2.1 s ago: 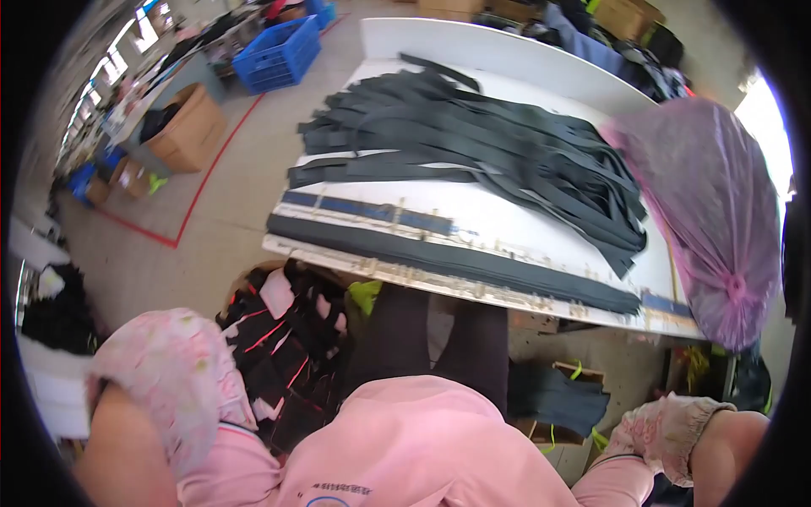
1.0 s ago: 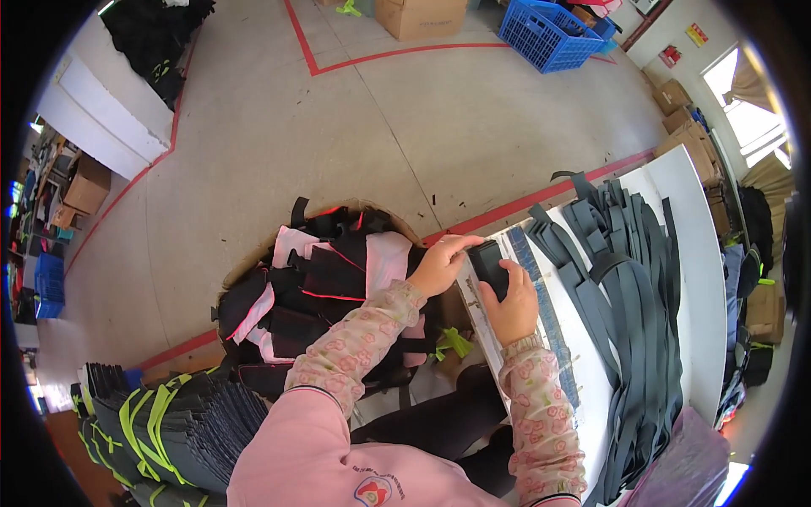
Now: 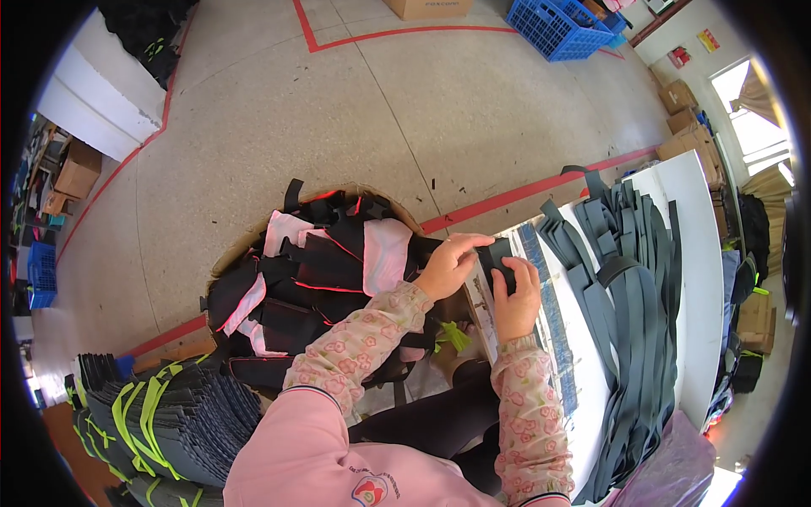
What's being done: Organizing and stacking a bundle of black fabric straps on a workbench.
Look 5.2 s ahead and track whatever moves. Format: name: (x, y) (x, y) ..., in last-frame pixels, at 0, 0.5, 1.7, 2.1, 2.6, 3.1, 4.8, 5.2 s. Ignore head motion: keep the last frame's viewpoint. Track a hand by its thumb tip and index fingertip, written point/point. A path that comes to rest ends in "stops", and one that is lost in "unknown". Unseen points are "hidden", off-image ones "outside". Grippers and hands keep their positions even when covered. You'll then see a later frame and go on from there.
stack of black fabric straps: (502, 269) (503, 275) (507, 280) (505, 282) (500, 278) (513, 364) (500, 377) (509, 397)
left hand: (473, 259)/(491, 241) (475, 260)/(486, 236) (483, 253)/(486, 236) (482, 250)/(485, 240) (487, 253)/(489, 239) (499, 288)/(513, 279) (519, 409)/(536, 402) (514, 395)/(527, 389)
right hand: (498, 273)/(508, 264) (499, 288)/(522, 258) (501, 299)/(528, 273) (500, 298)/(522, 277) (499, 296)/(522, 277) (491, 293)/(510, 277) (534, 444)/(547, 434) (532, 461)/(565, 449)

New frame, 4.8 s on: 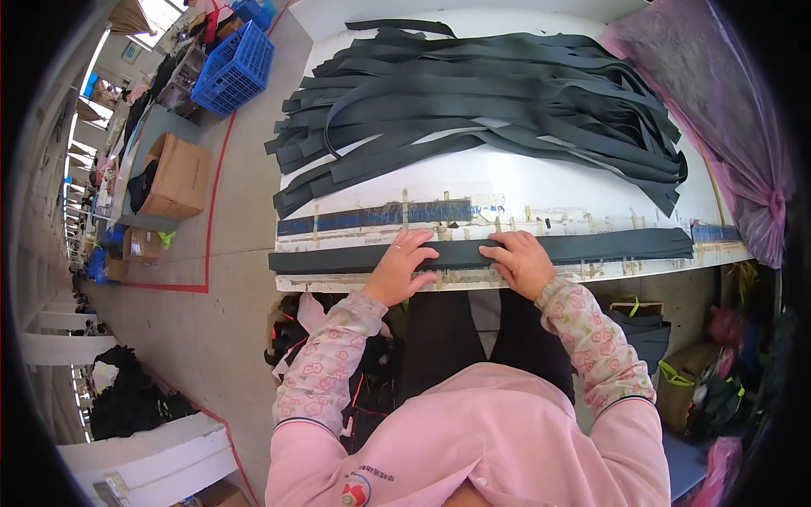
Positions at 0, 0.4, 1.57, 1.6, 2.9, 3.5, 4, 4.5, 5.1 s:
stack of black fabric straps: (466, 253) (516, 250) (568, 248) stops
left hand: (431, 276)/(429, 258) (426, 272)/(422, 258) (401, 269)/(400, 257) stops
right hand: (502, 265)/(488, 249) (543, 267)/(536, 226) (659, 264)/(660, 236) (660, 265)/(661, 237) (673, 245)/(669, 233) (674, 251)/(671, 237) (666, 257)/(660, 225) (663, 256)/(661, 228) (643, 243)/(663, 231)

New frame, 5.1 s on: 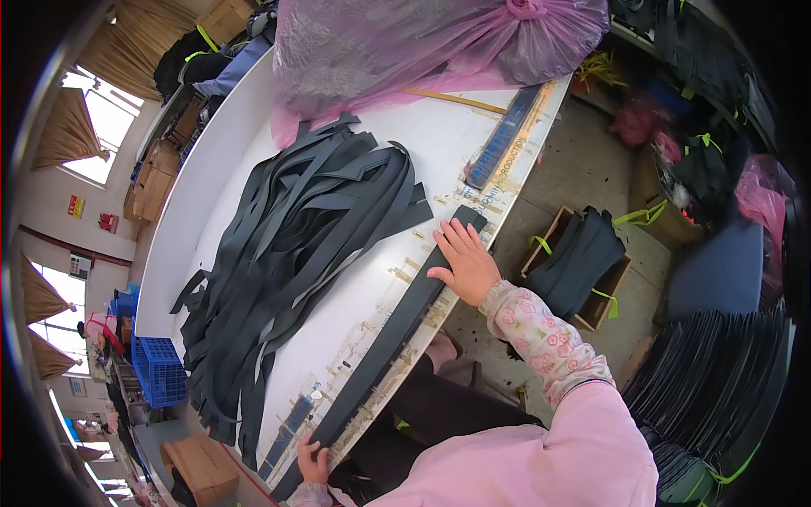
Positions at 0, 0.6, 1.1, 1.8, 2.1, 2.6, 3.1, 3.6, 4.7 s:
stack of black fabric straps: (385, 345) (388, 337) (362, 383) (337, 421) (334, 425) (328, 428) (329, 429) (345, 411) (361, 390)
small white chalk piece: (317, 393) (317, 393) (317, 393) (322, 387) (315, 429) (323, 446) (323, 446) (360, 380) (359, 390)
left hand: (327, 451)/(318, 447) (322, 454)/(316, 452) (333, 444)/(326, 441) (338, 440)/(329, 436) (338, 440)/(330, 436) (336, 440)/(332, 441) (337, 440)/(332, 441) (340, 440)/(335, 441) (332, 444)/(327, 445)
right hand: (430, 274)/(440, 233) (426, 271)/(436, 233) (409, 272)/(403, 250) (338, 378)/(337, 369) (329, 417)/(329, 408) (336, 435)/(333, 430) (336, 434)/(334, 430) (378, 362)/(377, 358) (371, 382)/(371, 377)

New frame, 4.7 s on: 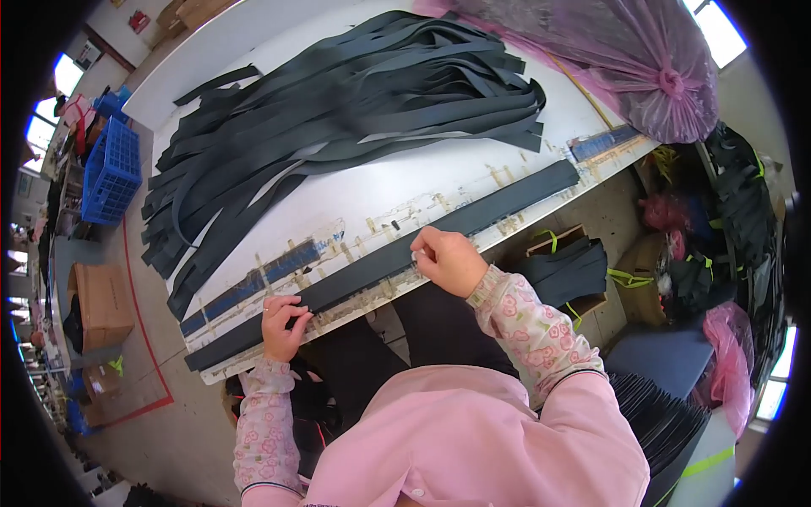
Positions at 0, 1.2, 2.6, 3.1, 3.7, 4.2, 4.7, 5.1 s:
stack of black fabric straps: (378, 265) (322, 296) (373, 268) (361, 275) (335, 286) (322, 296) (339, 287) (355, 278)
small white chalk piece: (416, 255) (321, 302) (419, 260) (384, 275) (328, 300) (322, 306) (389, 257) (420, 256)
left hand: (308, 315)/(303, 314) (317, 305)/(310, 296) (315, 309)/(302, 301) (296, 305)/(284, 288) (318, 305)/(312, 294) (319, 304)/(312, 294) (320, 305)/(314, 294) (323, 314)/(309, 298)
right hand: (419, 256)/(421, 251) (327, 303)/(326, 298) (424, 258)/(423, 253) (391, 270)/(369, 236) (334, 301)/(330, 294) (328, 305)/(327, 300) (395, 255)/(395, 251) (428, 254)/(428, 251)

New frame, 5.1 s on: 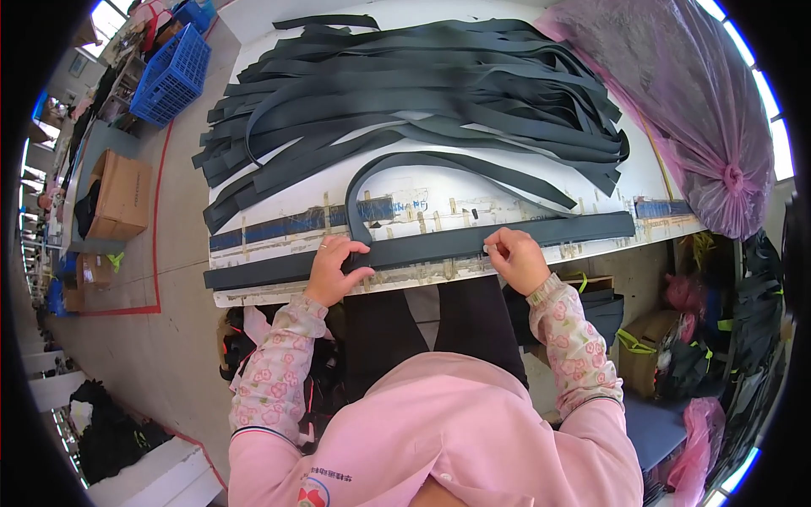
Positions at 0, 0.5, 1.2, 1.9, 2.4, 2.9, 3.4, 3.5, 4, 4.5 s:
stack of black fabric straps: (416, 248) (415, 248) (406, 252) (382, 254) (397, 252) (412, 249) (418, 249) (422, 247) (394, 254) (381, 254)
small white chalk piece: (487, 248) (484, 248) (427, 222) (376, 265) (434, 246) (488, 248) (490, 243) (481, 245) (406, 222) (379, 265)
left hand: (371, 273)/(364, 253) (368, 272)/(361, 254) (352, 254)/(353, 238) (369, 263)/(370, 248) (373, 262)/(375, 248) (373, 273)/(367, 250) (372, 269)/(367, 250) (372, 268)/(367, 248) (350, 258)/(359, 243) (370, 264)/(372, 248)
right hand: (493, 250)/(493, 247) (488, 250)/(488, 247) (425, 231)/(423, 199) (382, 267)/(381, 261) (437, 246)/(438, 242) (493, 249)/(494, 246) (494, 248)/(494, 243) (489, 246)/(487, 241) (409, 226)/(406, 200) (385, 267)/(384, 260)

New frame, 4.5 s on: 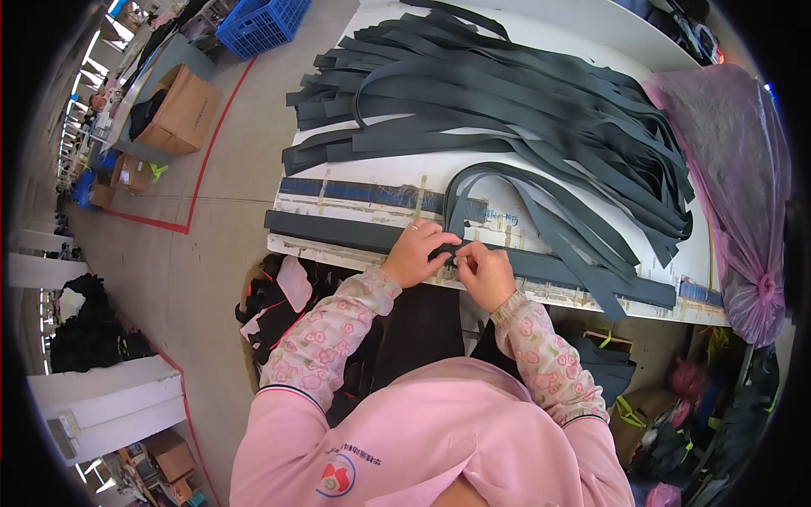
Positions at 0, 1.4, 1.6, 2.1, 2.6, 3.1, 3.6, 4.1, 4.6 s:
stack of black fabric straps: (461, 251) (493, 257) (495, 257) (493, 257) (490, 259) (465, 253) (458, 252) (479, 256) (490, 256)
small white chalk piece: (456, 261) (554, 278) (553, 278) (556, 277) (500, 278) (476, 249) (455, 257) (548, 265) (554, 275)
right hand: (461, 265)/(463, 258) (558, 282)/(559, 279) (557, 281)/(558, 279) (560, 282)/(560, 278) (504, 281)/(498, 252) (478, 254)/(479, 246) (460, 260)/(461, 256) (548, 263)/(549, 263) (559, 278)/(561, 275)

